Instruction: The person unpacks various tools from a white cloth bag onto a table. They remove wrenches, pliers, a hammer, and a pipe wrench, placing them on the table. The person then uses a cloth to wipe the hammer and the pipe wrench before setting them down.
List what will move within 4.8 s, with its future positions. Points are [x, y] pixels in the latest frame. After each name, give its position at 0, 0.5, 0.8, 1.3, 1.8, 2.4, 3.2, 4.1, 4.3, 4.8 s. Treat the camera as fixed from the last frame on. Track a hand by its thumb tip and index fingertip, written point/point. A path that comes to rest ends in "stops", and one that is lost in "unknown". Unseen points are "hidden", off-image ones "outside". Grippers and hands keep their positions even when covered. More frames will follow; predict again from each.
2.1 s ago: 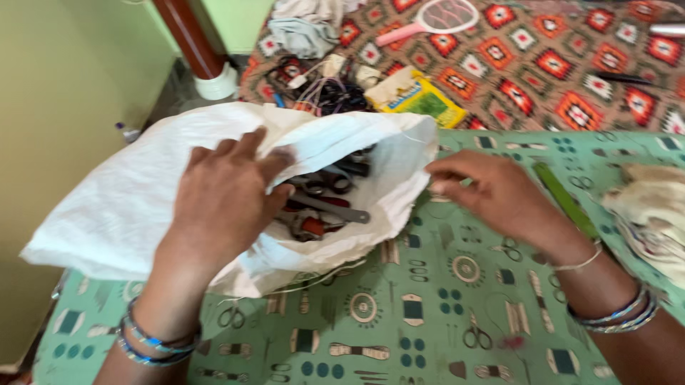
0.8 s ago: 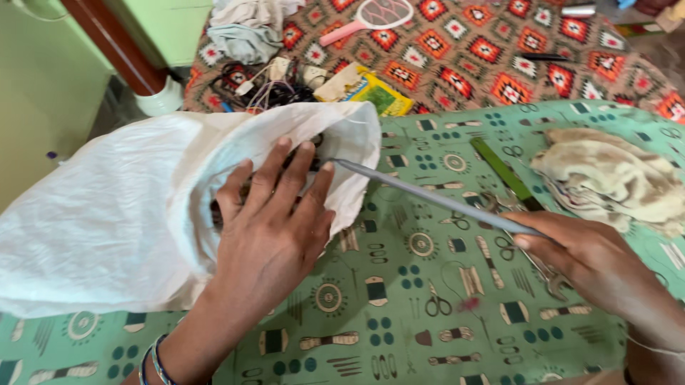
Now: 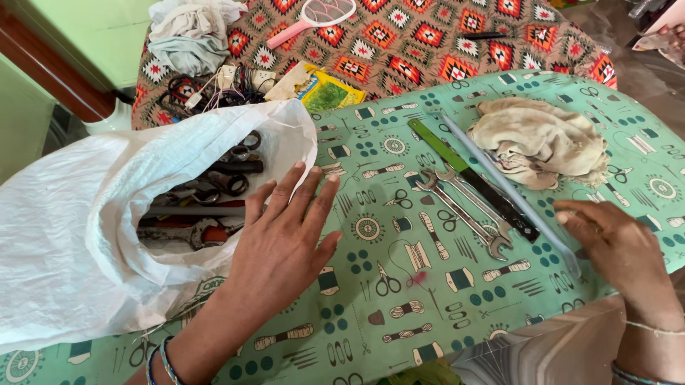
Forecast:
beige rag: [538, 141] [528, 141] [531, 135] [619, 114] [580, 170] [380, 329] stops
grey tyre lever: [193, 211] [193, 211] [193, 211] [193, 211] [193, 211] [193, 211] hidden [452, 168] [523, 127] [523, 158]
left hand: [335, 237]/[331, 179] [321, 235]/[311, 174] [301, 235]/[285, 178] [290, 239]/[273, 181] [280, 236]/[262, 175] [195, 189]/[171, 137] [235, 222]/[236, 174] [391, 190]/[412, 156] [389, 197]/[405, 161] [344, 229]/[339, 186]
right hand: [561, 221]/[560, 201] [517, 167]/[539, 115] [531, 149]/[542, 113] [609, 113]/[614, 93] [602, 183]/[620, 131] [364, 302]/[346, 267] [260, 210]/[259, 200] [496, 202]/[494, 182] [558, 178]/[564, 164] [533, 179]/[536, 162]

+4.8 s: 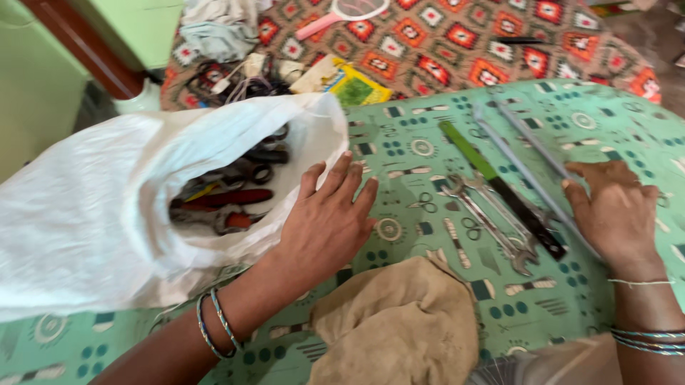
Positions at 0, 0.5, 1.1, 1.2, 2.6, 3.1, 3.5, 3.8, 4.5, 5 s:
white woven sack: [150, 203] [147, 210] [137, 213] [136, 214] [147, 210] [147, 210] [146, 217] [146, 217] [145, 217] [136, 210]
grey tyre lever: [557, 166] [531, 166] stops
long steel ring spanner: hidden hidden hidden hidden [585, 163] [578, 153] [550, 166] stops
left hand: [372, 224]/[370, 180] [240, 165]/[232, 136] [202, 157]/[212, 136] [201, 160]/[211, 140] [361, 227]/[364, 181] [289, 203]/[288, 153] [223, 187]/[216, 176] [172, 177]/[174, 141] [172, 176]/[179, 137] [185, 178]/[189, 138]
right hand: [566, 187]/[570, 171] [362, 187]/[352, 166] [267, 165]/[256, 150] [292, 166]/[285, 159] [621, 200]/[611, 207] [606, 198]/[608, 185] [451, 195]/[446, 169] [309, 195]/[294, 178] [192, 179]/[184, 154] [242, 181]/[253, 173]

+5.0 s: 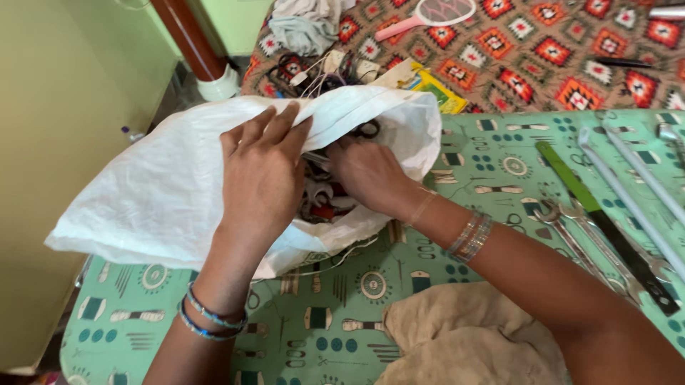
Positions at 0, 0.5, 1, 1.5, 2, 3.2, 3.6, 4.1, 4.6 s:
white woven sack: [241, 182] [250, 181] [250, 181] [250, 181] [249, 197] [248, 189] [249, 191] [249, 191] [236, 196]
shiny open-ended wrench: [321, 159] [510, 193] outside hidden hidden outside stops
large shiny open-ended wrench: hidden [305, 200] [305, 200] [305, 200] [305, 200] [464, 165] [573, 198] [550, 250] [542, 251]
left hand: [296, 157]/[306, 119] [421, 239]/[438, 198] [433, 244]/[448, 202] [377, 181]/[372, 157] [285, 172]/[294, 143] [356, 185]/[369, 154] [397, 218]/[407, 189] [323, 162]/[321, 144] [268, 175]/[290, 129]
right hand: [331, 168]/[341, 161] [526, 211]/[524, 227] outside [671, 178]/[670, 172] [373, 203]/[366, 187] [440, 187]/[438, 177] [558, 195]/[541, 186] [525, 238]/[542, 227] [394, 204]/[397, 189]

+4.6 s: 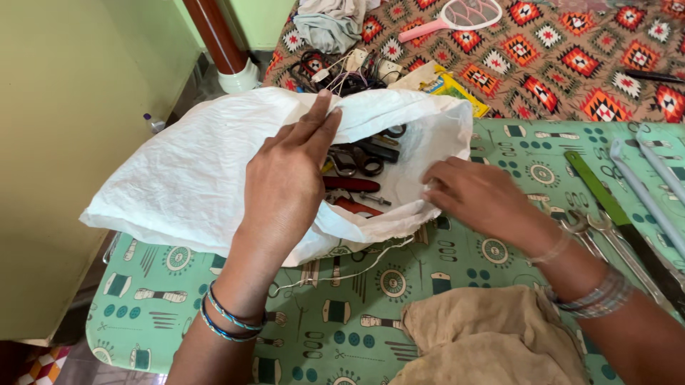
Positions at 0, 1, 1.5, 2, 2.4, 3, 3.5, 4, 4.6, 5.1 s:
dark open-ended wrench: hidden hidden hidden [499, 210] [586, 238] [529, 242] [529, 239] stops
left hand: [308, 157]/[334, 111] [315, 150]/[330, 111] [327, 147]/[339, 109] [427, 222]/[440, 195] [440, 234]/[458, 212] [435, 225]/[454, 193] [327, 172]/[323, 153] [306, 156]/[315, 102] [310, 158]/[321, 104] [314, 160]/[327, 105]
right hand: [428, 196]/[430, 181] [307, 147]/[304, 120] [344, 159]/[337, 143] [526, 234]/[523, 247] [608, 257]/[588, 264] [541, 261]/[541, 264] [437, 214]/[445, 201] [346, 157]/[338, 131] [331, 145]/[331, 119] [320, 132]/[320, 121]

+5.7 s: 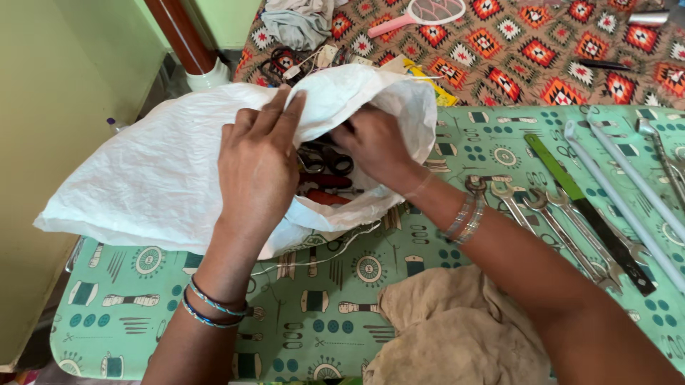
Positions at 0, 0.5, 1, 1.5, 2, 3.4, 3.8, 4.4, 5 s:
white woven sack: [236, 166] [249, 170] [249, 170] [249, 170] [249, 170] [238, 179] [236, 175] [254, 172] [254, 172]
dark steel chisel: [345, 128] [521, 150] [569, 130] [524, 150] [521, 153] [516, 161] stops
long steel ring spanner: hidden hidden hidden hidden hidden hidden hidden [476, 207] [607, 205]
left hand: [282, 144]/[295, 95] [351, 169]/[356, 127] [408, 211]/[423, 176] [408, 213]/[422, 177] [351, 158]/[359, 124] [285, 152]/[293, 113] [288, 148]/[295, 111] [341, 171]/[351, 132] [405, 224]/[429, 194]
right hand: [332, 129]/[333, 119] [564, 116]/[562, 121] [612, 118]/[611, 123] [546, 163]/[552, 150] [528, 164]/[533, 148] [285, 167]/[284, 147] [294, 170]/[297, 159] [517, 246]/[506, 219] [630, 259]/[634, 234]

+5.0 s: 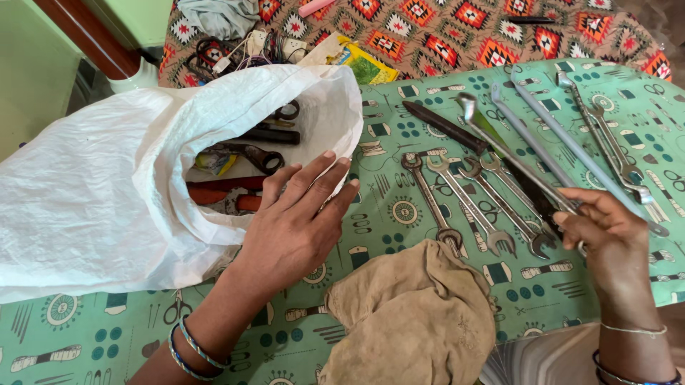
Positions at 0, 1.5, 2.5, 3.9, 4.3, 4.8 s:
white woven sack: [161, 187] [140, 195] [141, 201] [155, 202] [150, 201] [137, 207]
long steel ring spanner: [524, 171] [378, 193] [378, 193] [378, 193] [378, 193] hidden
small metal bit: hidden [278, 197] [278, 197] [278, 197] [289, 175] [304, 142]
left hand: [334, 218]/[351, 185] [210, 171]/[197, 134] [189, 165]/[180, 114] [214, 183]/[229, 149] [205, 195]/[218, 149] [220, 195]/[219, 146]
right hand: [561, 217]/[562, 192] [350, 208]/[350, 181] [230, 166]/[218, 136] [261, 248]/[251, 238] [283, 207]/[272, 192] [308, 152]/[307, 139]

